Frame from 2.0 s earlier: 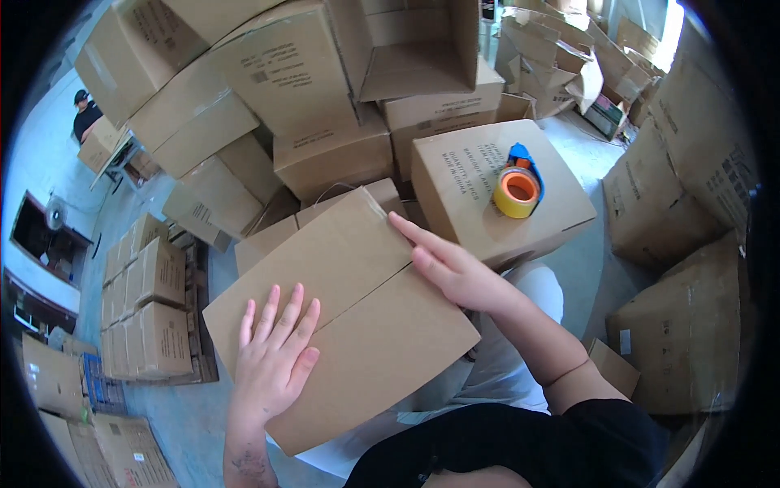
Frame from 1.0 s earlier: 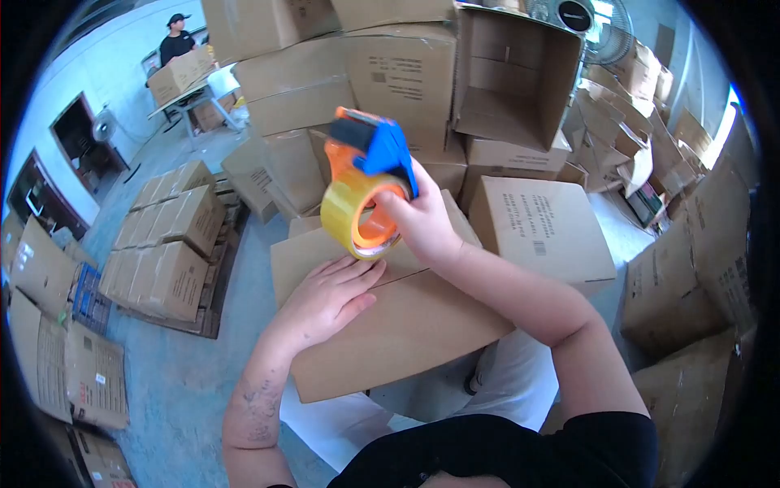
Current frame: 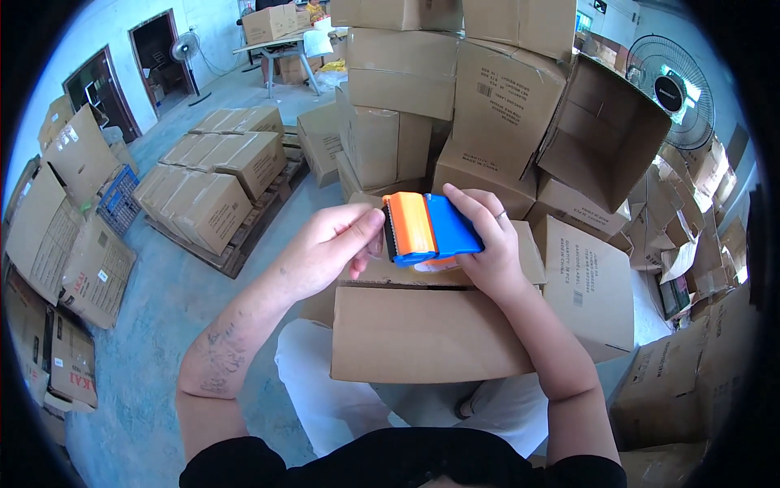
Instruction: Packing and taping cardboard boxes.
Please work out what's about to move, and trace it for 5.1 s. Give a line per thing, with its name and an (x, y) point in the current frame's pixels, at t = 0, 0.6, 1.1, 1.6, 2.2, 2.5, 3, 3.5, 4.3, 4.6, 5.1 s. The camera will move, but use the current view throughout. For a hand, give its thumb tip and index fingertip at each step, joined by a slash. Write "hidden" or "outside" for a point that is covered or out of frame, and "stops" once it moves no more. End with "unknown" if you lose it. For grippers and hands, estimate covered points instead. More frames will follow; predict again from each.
brown cardboard box: (433, 290) (433, 290) (433, 290) (433, 290) (433, 290) (433, 290) (433, 290) (433, 290) (433, 290) (476, 287) (472, 293)
blue and orange tape dispenser: (431, 229) (438, 249) (443, 267) (449, 260) (472, 253) (466, 281) (438, 268) (416, 268) (427, 268) (465, 275) (567, 298)
left hand: (378, 208)/(379, 249) (252, 207)/(258, 255) (290, 236)/(289, 277) (283, 223)/(283, 268) (304, 243)/(315, 282) (299, 242)/(307, 283) (293, 237)/(284, 274) (317, 261)/(309, 290) (354, 252)/(362, 224) (418, 335)/(405, 217) (405, 352)/(407, 234)
right hand: (454, 234)/(450, 189) (471, 249)/(452, 204) (469, 283)/(444, 239) (470, 275)/(460, 234) (481, 268)/(487, 221) (483, 292)/(477, 251) (469, 284)/(451, 243) (459, 284)/(427, 247) (458, 295)/(433, 249) (480, 293)/(451, 262) (584, 299)/(576, 267)

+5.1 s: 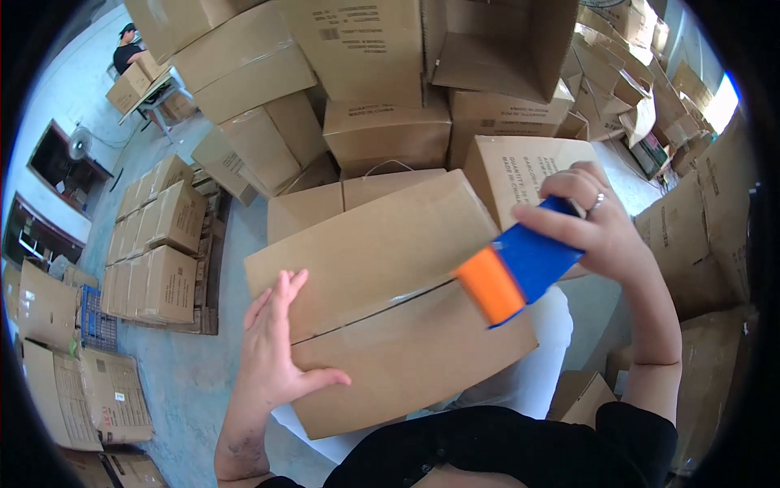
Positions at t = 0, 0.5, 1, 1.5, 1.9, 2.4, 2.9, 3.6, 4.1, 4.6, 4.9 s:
brown cardboard box: (390, 303) (388, 304) (389, 303) (388, 303) (384, 297) (342, 272) (355, 233) (367, 251) stops
blue and orange tape dispenser: (522, 262) (611, 197) (617, 197) (518, 237) (546, 249) (583, 267) (481, 187) (411, 344) (395, 424) (507, 328) (479, 329)
left hand: (355, 382)/(284, 268) (337, 389)/(285, 292) (336, 389)/(299, 305) (336, 389)/(306, 308) (339, 370)/(303, 295) (236, 302)/(219, 268) (270, 334)/(243, 301) (321, 361)/(352, 343) (323, 412)/(328, 415) (259, 353)/(267, 354) (262, 347)/(266, 352)
right hand: (551, 237)/(519, 215) (619, 188)/(620, 154) (621, 186)/(627, 153) (548, 217)/(529, 196) (486, 248)/(484, 228) (553, 262)/(549, 241) (458, 194)/(446, 169) (458, 305)/(451, 265) (436, 402)/(404, 384) (534, 302)/(536, 260) (512, 300)/(503, 260)

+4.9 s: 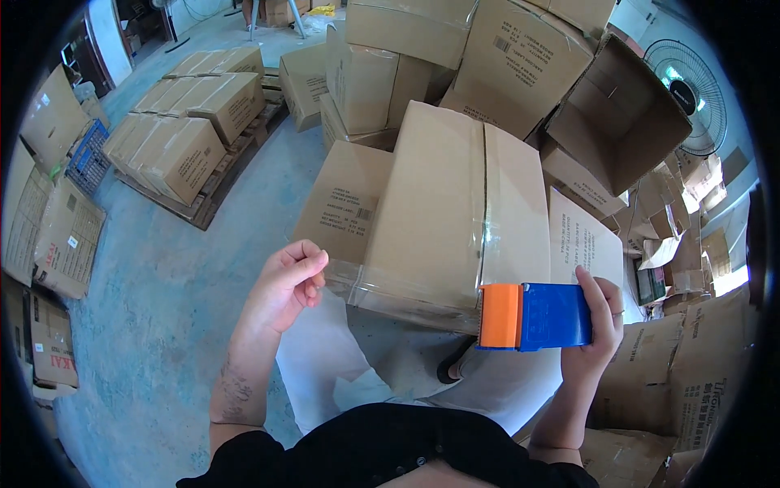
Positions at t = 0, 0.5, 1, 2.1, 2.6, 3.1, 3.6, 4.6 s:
brown cardboard box: (461, 220) (461, 220) (461, 220) (485, 237) (477, 237) (474, 234) (470, 231) (472, 237)
blue and orange tape dispenser: (534, 317) (531, 331) (537, 335) (559, 357) (558, 353) (591, 347) (586, 338) (564, 345)
left hand: (319, 253)/(317, 261) (356, 284)/(348, 292) (359, 298)/(348, 279) (477, 313)/(479, 270) (468, 305)/(461, 268) (461, 293)/(453, 255) (452, 301)/(442, 252) (455, 313)/(450, 265)
right hand: (563, 306)/(581, 270) (557, 313)/(576, 284) (562, 313)/(583, 290) (564, 352)/(591, 326) (574, 348)/(592, 340) (612, 338)/(623, 322) (589, 334)/(617, 317) (564, 352)/(569, 319)

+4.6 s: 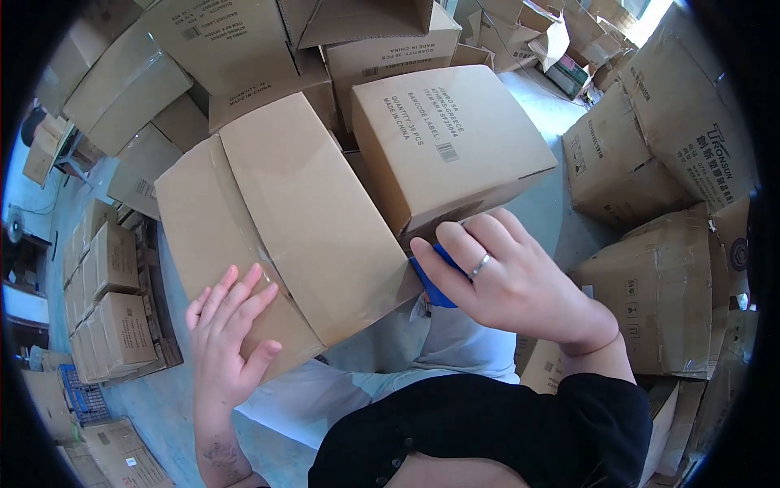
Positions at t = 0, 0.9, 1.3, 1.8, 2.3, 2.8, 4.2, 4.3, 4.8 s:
brown cardboard box: (283, 232) (255, 224) (258, 227) (251, 228) (252, 227) (259, 237) (259, 232) stops
blue and orange tape dispenser: (439, 278) (446, 326) (474, 119) (467, 130) stops
left hand: (287, 342)/(267, 290) (235, 317)/(225, 274) (236, 321)/(223, 275) (225, 319)/(215, 274) (302, 378)/(260, 292) (244, 386)/(229, 357) (237, 379)/(226, 336) (224, 384)/(218, 340) (216, 383)/(213, 341)
right hand: (464, 269)/(425, 241) (447, 297)/(429, 285) (484, 136)/(486, 121) (403, 301)/(378, 268) (355, 324)/(322, 271) (402, 296)/(347, 289) (422, 244)/(395, 249) (423, 260)/(399, 268) (402, 286)/(393, 285)

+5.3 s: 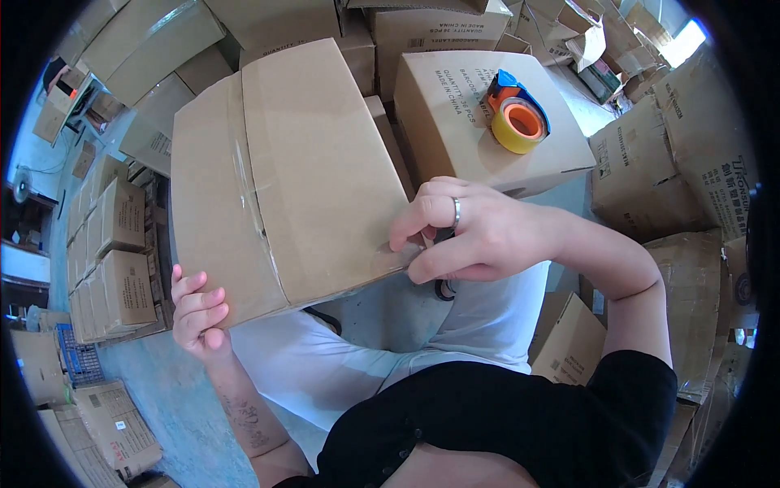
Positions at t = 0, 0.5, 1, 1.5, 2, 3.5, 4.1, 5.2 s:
brown cardboard box: (286, 185) (284, 184) (290, 176) (288, 178) (288, 200) (293, 174) (307, 168) (307, 168)
blue and orange tape dispenser: (518, 112) (518, 112) (518, 112) (518, 112) (518, 112) (504, 109) (514, 224) (446, 358)
left hand: (221, 350)/(221, 306) (211, 337)/(218, 299) (211, 311)/(215, 284) (217, 315)/(223, 291) (240, 367)/(243, 339) (201, 319)/(214, 261) (481, 345)/(466, 276) (402, 364)/(411, 347)
right hand: (435, 272)/(437, 273) (413, 259)/(413, 262) (394, 263)/(377, 186) (386, 267)/(376, 178) (445, 136)/(412, 83) (496, 126)/(524, 95) (540, 240)/(576, 188) (461, 404)/(422, 318)

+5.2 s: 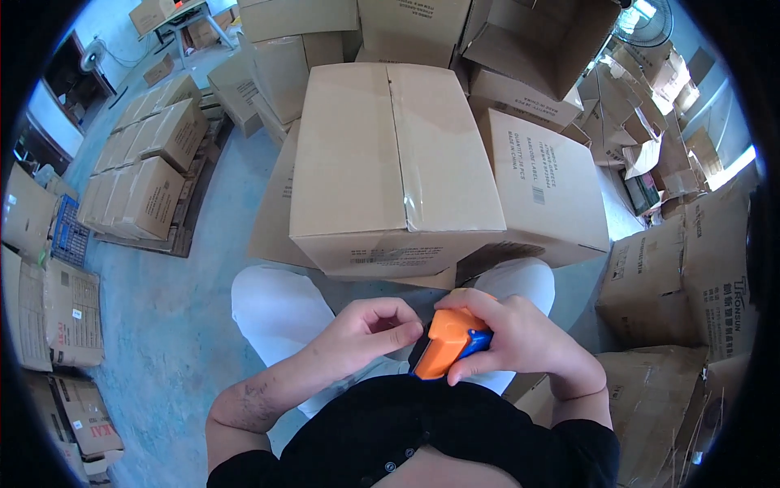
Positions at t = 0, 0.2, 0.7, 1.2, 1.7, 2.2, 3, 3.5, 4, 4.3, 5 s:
brown cardboard box: (396, 165) (396, 165) (396, 165) (396, 165) (396, 165) (396, 165) (414, 166) (402, 170) (392, 174) (396, 174) (383, 170)
blue and orange tape dispenser: (451, 342) (433, 338) (535, 211) (522, 210) (521, 215) (526, 208) (553, 233) (596, 231) (563, 230) (541, 235) (522, 226)
left hand: (416, 331)/(424, 325) (400, 319)/(404, 327) (235, 230)/(242, 244) (241, 231)/(247, 245) (284, 244)/(289, 263) (333, 258)/(329, 268) (424, 288)/(437, 199) unknown
right hand: (451, 385)/(444, 301) (453, 385)/(439, 302) (560, 233)/(517, 197) (543, 229)/(509, 197) (544, 235)/(509, 203) (545, 220)/(514, 194) (575, 269)/(529, 222) (611, 255)/(573, 219) (562, 247)/(538, 221) (527, 253)/(516, 232) (515, 230)/(515, 214)

